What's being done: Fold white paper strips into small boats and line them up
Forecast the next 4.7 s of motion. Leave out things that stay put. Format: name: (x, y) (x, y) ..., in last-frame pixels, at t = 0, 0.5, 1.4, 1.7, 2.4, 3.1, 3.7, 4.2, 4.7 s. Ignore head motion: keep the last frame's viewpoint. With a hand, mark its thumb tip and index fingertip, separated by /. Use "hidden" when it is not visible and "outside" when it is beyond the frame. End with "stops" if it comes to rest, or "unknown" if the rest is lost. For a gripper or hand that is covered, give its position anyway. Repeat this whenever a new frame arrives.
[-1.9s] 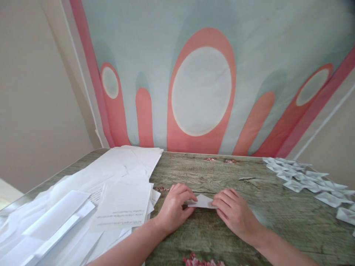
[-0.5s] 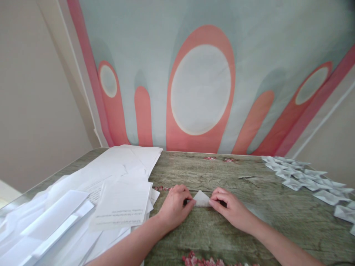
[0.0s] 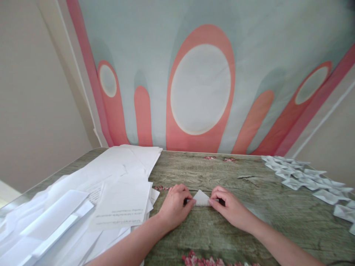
left hand: (193, 201)/(192, 204) (192, 200)/(192, 201) (191, 199)/(191, 200) (193, 199)/(196, 197) (210, 234)/(205, 200) (209, 226)/(205, 200) (208, 228)/(205, 200) (208, 223)/(203, 201) (203, 218)/(195, 198)
right hand: (210, 200)/(213, 206) (210, 200)/(214, 205) (208, 197)/(211, 201) (208, 197)/(212, 201) (211, 195)/(212, 200) (213, 198)/(207, 198) (209, 206)/(203, 204) (212, 204)/(208, 206) (217, 205)/(212, 206)

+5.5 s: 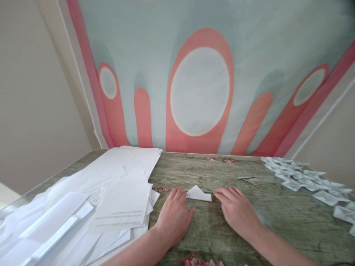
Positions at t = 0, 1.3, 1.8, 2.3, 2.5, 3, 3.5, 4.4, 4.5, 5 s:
small folded white paper: (197, 194) (196, 194) (198, 192) (204, 188) (205, 188) (203, 187) (207, 188) stops
left hand: (194, 209)/(189, 198) (191, 200)/(188, 188) (196, 198)/(192, 193) (200, 192)/(199, 192) (200, 192)/(199, 192) (201, 192)/(199, 189) (202, 191)/(201, 193) (202, 192)/(203, 193) stops
right hand: (223, 200)/(213, 200) (216, 205)/(203, 200) (217, 203)/(205, 197) (218, 188)/(218, 188) (218, 189)/(219, 191) (217, 190)/(218, 192) (220, 192)/(218, 192) (219, 192)/(217, 192) (219, 193)/(216, 191) (217, 195)/(212, 195)

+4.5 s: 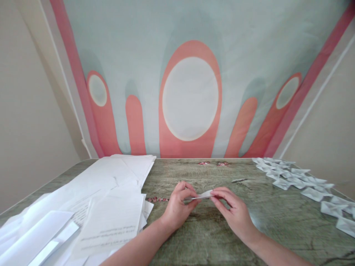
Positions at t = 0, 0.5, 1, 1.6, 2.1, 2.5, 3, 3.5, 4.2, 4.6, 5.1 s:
small folded white paper: (203, 195) (203, 196) (201, 195) (198, 194) (200, 197) (203, 187) stops
left hand: (199, 200)/(199, 200) (199, 201)/(200, 202) (198, 200)/(198, 202) (198, 198)/(199, 199) (198, 200)/(199, 201) (190, 189)/(187, 186) (190, 188)/(190, 186) (191, 190)/(191, 187) (193, 192)/(192, 193) (193, 191)/(192, 193) (194, 194)/(195, 190)
right hand: (214, 200)/(212, 198) (213, 202)/(208, 202) (211, 200)/(207, 201) (211, 199)/(209, 201) (210, 201)/(206, 201) (215, 192)/(210, 194) stops

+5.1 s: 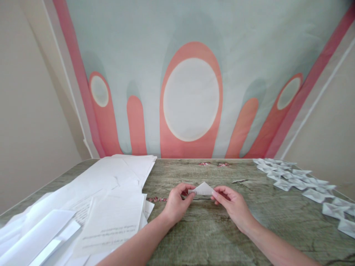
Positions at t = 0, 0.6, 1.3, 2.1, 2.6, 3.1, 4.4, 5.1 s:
left hand: (194, 194)/(195, 191) (196, 193)/(194, 195) (197, 196)/(198, 199) (198, 197)/(197, 200) (197, 196)/(197, 199) (198, 196)/(194, 190) (194, 196)/(200, 192) (191, 195)/(195, 197)
right hand: (214, 193)/(213, 192) (214, 192)/(213, 188) (213, 195)/(211, 200) (214, 196)/(210, 200) (212, 197)/(208, 206) (211, 197)/(211, 206) (217, 192)/(218, 201) (215, 193)/(220, 206)

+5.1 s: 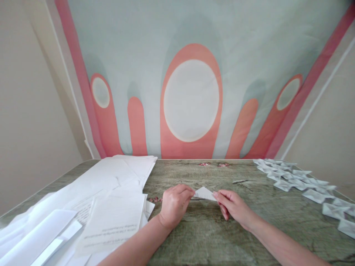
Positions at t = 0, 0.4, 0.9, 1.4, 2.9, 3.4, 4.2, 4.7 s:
small folded white paper: (204, 194) (205, 192) (206, 193) (206, 193) (208, 199) (205, 205) (202, 211) (203, 213)
left hand: (191, 195)/(195, 197) (192, 194)/(197, 193) (193, 196)/(198, 195) (196, 199)/(199, 196) (205, 215)/(207, 189) (198, 209)/(210, 194) (196, 206)/(203, 199) (196, 210)/(207, 207)
right hand: (215, 193)/(220, 206) (216, 190)/(221, 203) (218, 189)/(225, 205) (219, 189)/(213, 195) (211, 209)/(207, 189) (212, 206)/(202, 194) (209, 208)/(203, 206) (210, 209)/(202, 209)

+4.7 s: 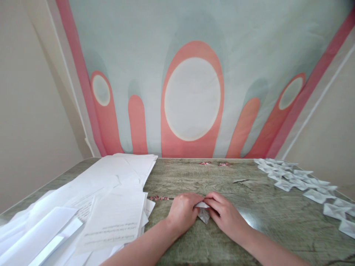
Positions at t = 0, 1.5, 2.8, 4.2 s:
left hand: (196, 208)/(207, 206) (210, 224)/(202, 201) (196, 216)/(198, 209) (199, 220)/(199, 213)
right hand: (211, 208)/(202, 208) (213, 213)/(206, 205) (215, 211)/(206, 206) (219, 213)/(206, 204)

